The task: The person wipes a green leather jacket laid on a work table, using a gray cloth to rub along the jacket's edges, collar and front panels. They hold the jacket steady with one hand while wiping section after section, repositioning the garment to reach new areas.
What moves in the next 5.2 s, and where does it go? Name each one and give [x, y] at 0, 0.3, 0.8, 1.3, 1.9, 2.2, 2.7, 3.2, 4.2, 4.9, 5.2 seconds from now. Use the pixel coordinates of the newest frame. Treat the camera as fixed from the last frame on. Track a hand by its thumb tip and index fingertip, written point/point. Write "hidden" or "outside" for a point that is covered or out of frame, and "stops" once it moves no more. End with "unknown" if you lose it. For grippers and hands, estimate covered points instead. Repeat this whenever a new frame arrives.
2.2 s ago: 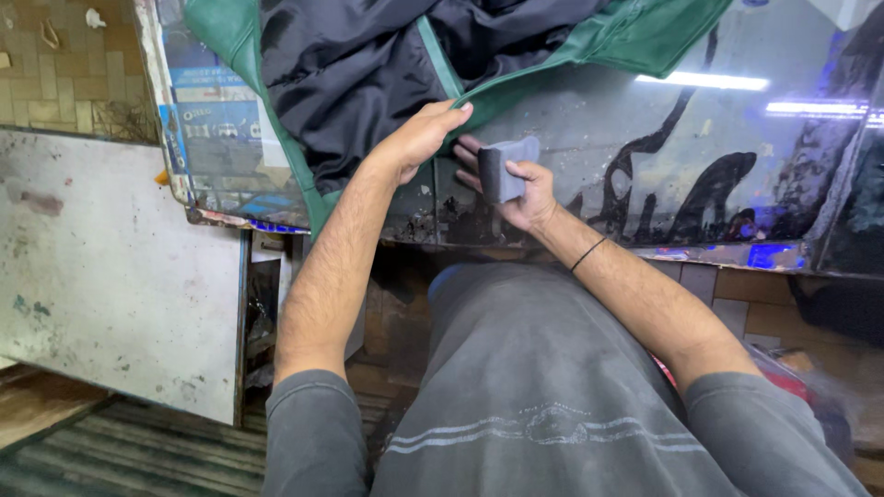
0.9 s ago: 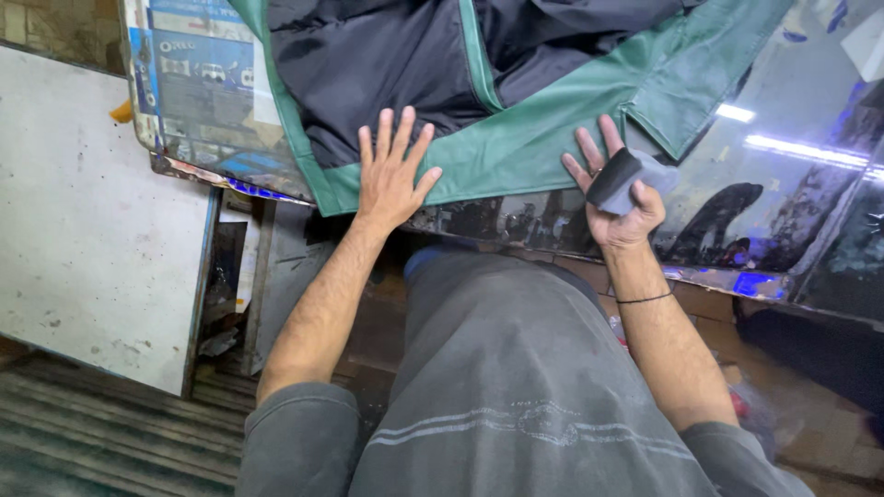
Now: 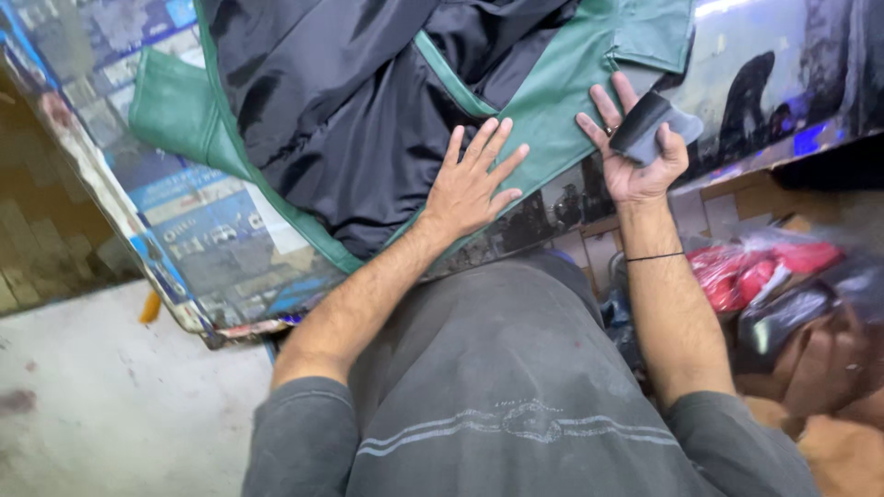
gray cloth: [653, 127] [605, 200] [480, 252] [584, 176] [507, 213] [493, 209] [543, 124] [576, 136] [529, 134] [502, 180] [488, 176]
left hand: [521, 197]/[530, 149] [506, 191]/[511, 149] [489, 185]/[502, 151] [489, 185]/[502, 150] [477, 185]/[483, 133] [464, 187]/[474, 127] [462, 190]/[473, 126] [462, 191]/[469, 125] [462, 192]/[470, 125] [473, 217]/[457, 140] [468, 221]/[451, 143]
right hand: [670, 129]/[639, 86] [590, 196]/[603, 173] [510, 246]/[507, 215] [564, 201]/[567, 175] [541, 208]/[534, 177] [537, 193]/[525, 167] [548, 147]/[544, 117] [562, 150]/[567, 123] [549, 141]/[545, 102] [509, 188]/[505, 157] [498, 186]/[488, 156]

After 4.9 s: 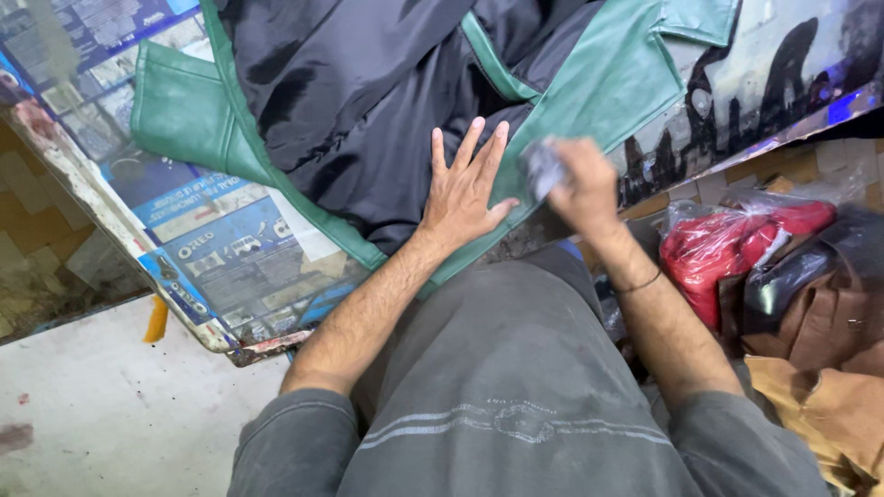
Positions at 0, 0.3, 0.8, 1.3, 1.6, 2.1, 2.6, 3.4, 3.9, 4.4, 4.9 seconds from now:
gray cloth: [543, 167] [528, 164] [498, 197] [497, 200] [489, 248] [497, 190] [483, 237] [418, 269] [468, 238] [463, 276] [431, 265]
left hand: [511, 207]/[500, 128] [506, 212]/[492, 132] [486, 233]/[471, 159] [454, 229]/[443, 182] [443, 250]/[445, 217] [454, 277]/[424, 221] [422, 260]/[417, 225] [386, 246]/[365, 214] [385, 245]/[373, 219] stops
right hand: [550, 175]/[548, 143] [537, 173]/[530, 143] [528, 183]/[516, 152] [512, 203]/[504, 174] [511, 239]/[501, 217] [488, 220]/[483, 197] [491, 249]/[473, 228] [446, 269]/[414, 248] [477, 247]/[461, 228] [486, 238]/[464, 228] [447, 260]/[423, 251]

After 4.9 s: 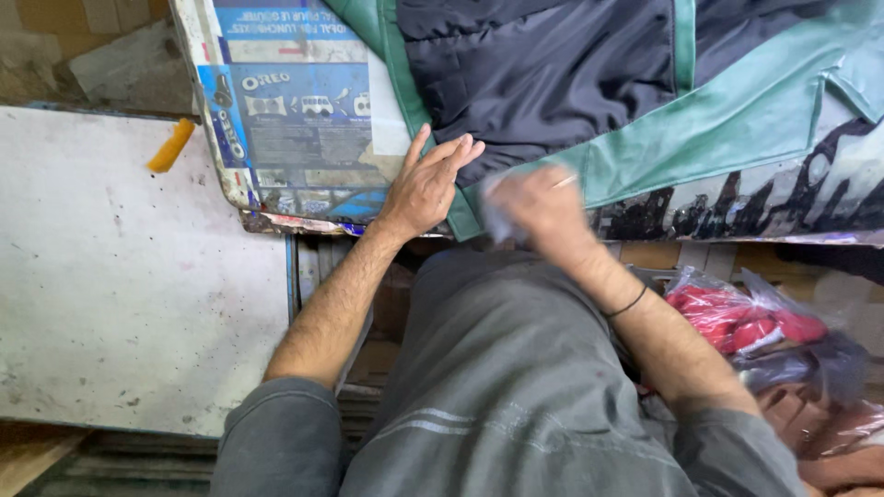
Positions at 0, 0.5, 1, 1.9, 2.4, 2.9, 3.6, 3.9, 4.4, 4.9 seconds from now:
green leather jacket: [559, 83] [559, 83] [559, 83] [559, 83] [559, 83] [559, 83] outside outside outside outside
gray cloth: [495, 210] [599, 181] [512, 241] [736, 185] [796, 128] [739, 93] [762, 192] [699, 246] [667, 233] [636, 241]
left hand: [447, 176]/[468, 136] [448, 176]/[468, 135] [448, 175]/[470, 137] [444, 176]/[470, 139] [443, 175]/[469, 140] [442, 177]/[467, 141] [441, 174]/[401, 151] [525, 178]/[536, 182] [618, 231]/[616, 214] outside
right hand: [512, 212]/[495, 192] [588, 198]/[590, 169] [539, 251]/[533, 222] [754, 182]/[770, 166] [772, 138]/[789, 118] [780, 79]/[800, 60] [768, 184]/[780, 180] [727, 243]/[679, 230] [679, 232]/[667, 204] [638, 241]/[643, 210]

